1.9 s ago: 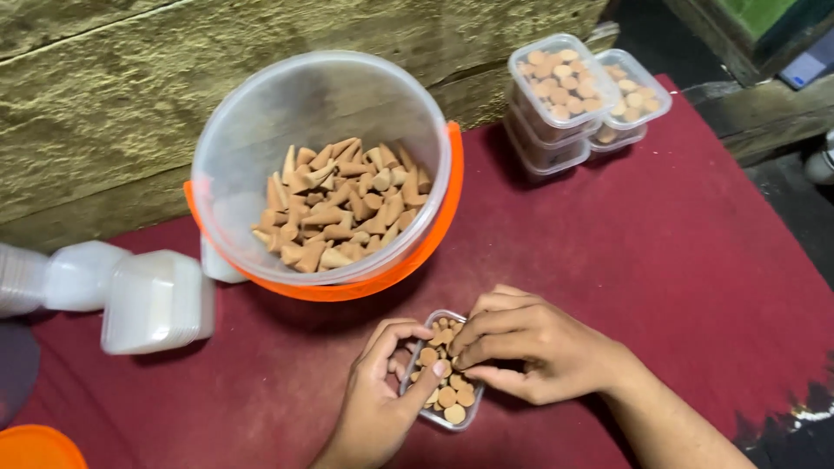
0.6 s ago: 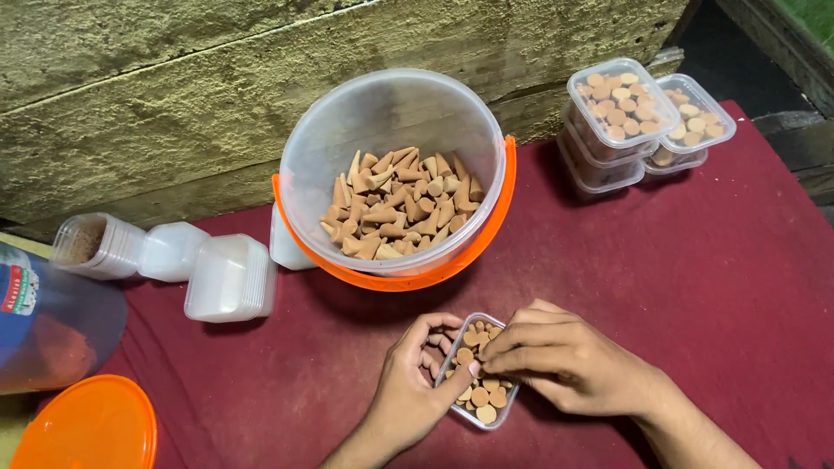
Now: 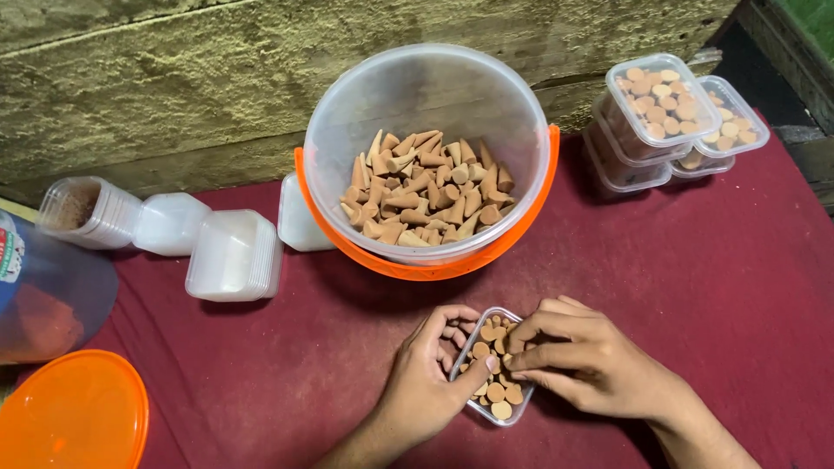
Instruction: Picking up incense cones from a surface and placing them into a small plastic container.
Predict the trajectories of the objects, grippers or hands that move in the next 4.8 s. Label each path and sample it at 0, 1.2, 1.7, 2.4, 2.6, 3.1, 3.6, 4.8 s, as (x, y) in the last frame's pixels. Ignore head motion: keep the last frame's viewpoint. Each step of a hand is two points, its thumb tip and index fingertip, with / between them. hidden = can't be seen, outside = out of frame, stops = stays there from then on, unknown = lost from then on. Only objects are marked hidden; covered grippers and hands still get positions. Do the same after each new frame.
left hand: (493, 362)/(480, 323) (492, 363)/(480, 323) (492, 363)/(480, 323) (489, 363)/(487, 327) (482, 359)/(484, 350) (487, 369)/(493, 360) (496, 371)/(495, 365) (497, 370)/(502, 364)
right hand: (519, 377)/(508, 371) (509, 377)/(510, 367) (512, 378)/(510, 367) (507, 376)/(513, 363) (508, 375)/(511, 364) (518, 375)/(516, 366) (519, 377)/(522, 364) (531, 371)/(524, 364)

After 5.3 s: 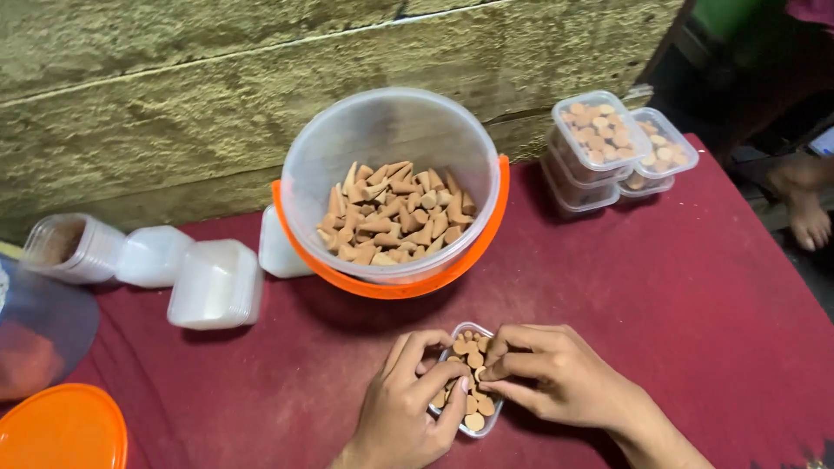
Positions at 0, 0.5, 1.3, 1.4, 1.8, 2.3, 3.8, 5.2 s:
small clear plastic container filled with incense cones: (469, 380) (464, 381) (471, 391) (470, 394) (486, 419) (495, 424) (487, 418) (483, 413)
pale tan incense cone: (481, 374) (477, 375) (487, 382) (493, 383) (522, 389) (519, 383) (508, 418) hidden
left hand: (460, 380)/(465, 376) (460, 380)/(459, 362) (476, 367)/(496, 354) (477, 367)/(491, 355) (470, 403)/(440, 391) (490, 425)/(482, 409) (477, 397)/(463, 408) (465, 382)/(456, 385)
right hand: (479, 388)/(487, 383) (482, 389)/(476, 381) (490, 391)/(498, 383) (496, 397)/(501, 384) (526, 401)/(533, 389) (525, 390)/(530, 380) (511, 431)/(509, 424) (498, 430)/(490, 419)

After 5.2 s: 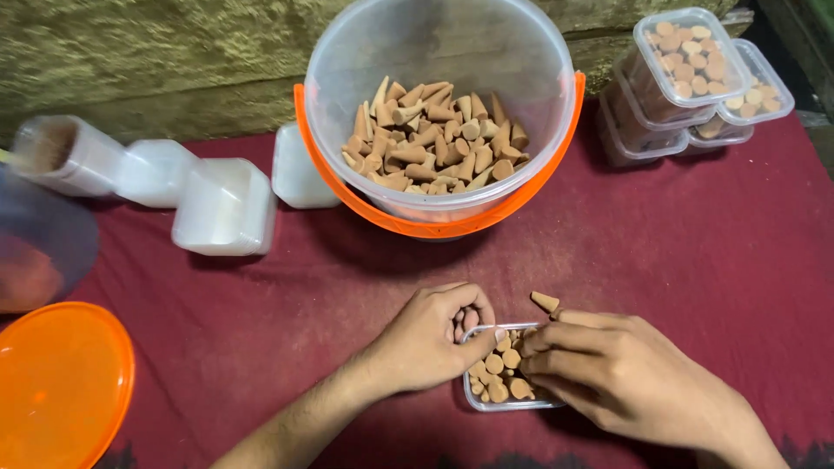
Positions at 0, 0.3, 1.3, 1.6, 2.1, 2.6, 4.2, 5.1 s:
left hand: (495, 334)/(486, 337) (503, 359)/(479, 348) (488, 335)/(478, 349) (485, 335)/(477, 349) (489, 342)/(479, 351) (494, 352)/(479, 357) (513, 382)/(534, 358) unknown
right hand: (533, 387)/(525, 374) (525, 386)/(528, 364) (507, 379)/(497, 357) (527, 375)/(511, 368) (530, 377)/(515, 361) (537, 384)/(539, 344) (568, 333)/(555, 297) (572, 340)/(560, 302)

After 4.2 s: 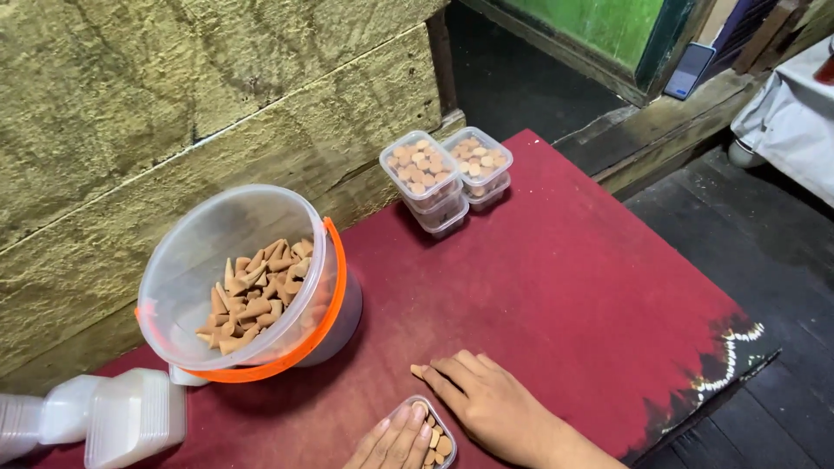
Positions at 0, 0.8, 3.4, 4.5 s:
right hand: (446, 388)/(417, 364) (444, 395)/(415, 369) (447, 395)/(417, 376) (450, 394)/(437, 376)

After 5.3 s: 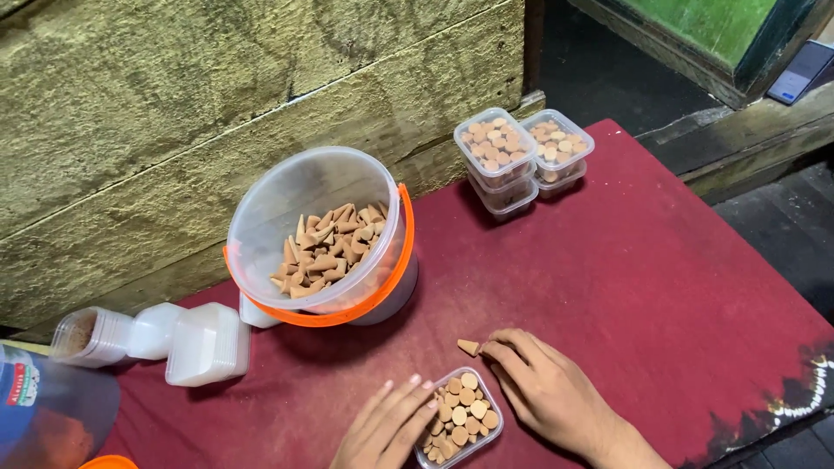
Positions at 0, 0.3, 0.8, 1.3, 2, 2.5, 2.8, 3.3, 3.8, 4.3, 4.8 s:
brown incense cone: hidden hidden hidden (488, 354) (486, 357) (491, 358) (494, 359) (494, 362) (494, 359) (504, 350) hidden
left hand: outside/(436, 403) (434, 456)/(422, 408) (409, 431)/(402, 398) (452, 459)/(430, 391) (457, 465)/(430, 395) outside/(419, 392) outside/(442, 425) (438, 463)/(435, 439) outside/(453, 447) outside/(413, 441) (241, 356)/(200, 339)
right hand: (497, 369)/(484, 346) (496, 374)/(483, 348) (497, 367)/(486, 350) (519, 365)/(491, 350) (505, 370)/(487, 350) (501, 370)/(492, 356) (496, 367)/(491, 352) (503, 370)/(494, 355) (499, 373)/(491, 351) (514, 364)/(500, 339) (523, 367)/(501, 339)

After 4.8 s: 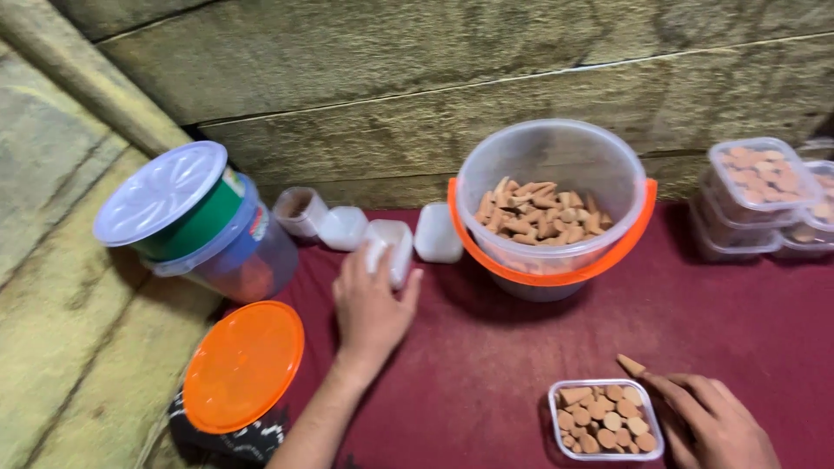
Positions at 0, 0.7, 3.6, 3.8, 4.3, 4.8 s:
empty small clear plastic container: (386, 249) (383, 250) (459, 362) (483, 365) (492, 361) (498, 357)
left hand: (417, 274)/(391, 247) (393, 267)/(360, 235) (431, 387)/(437, 380) (487, 404)/(458, 394) (490, 394)/(475, 355) (497, 393)/(467, 343)
right hand: (662, 413)/(649, 375) (652, 407)/(638, 374) (662, 408)/(642, 379) (664, 402)/(655, 371) (657, 408)/(651, 373) (661, 395)/(660, 387)

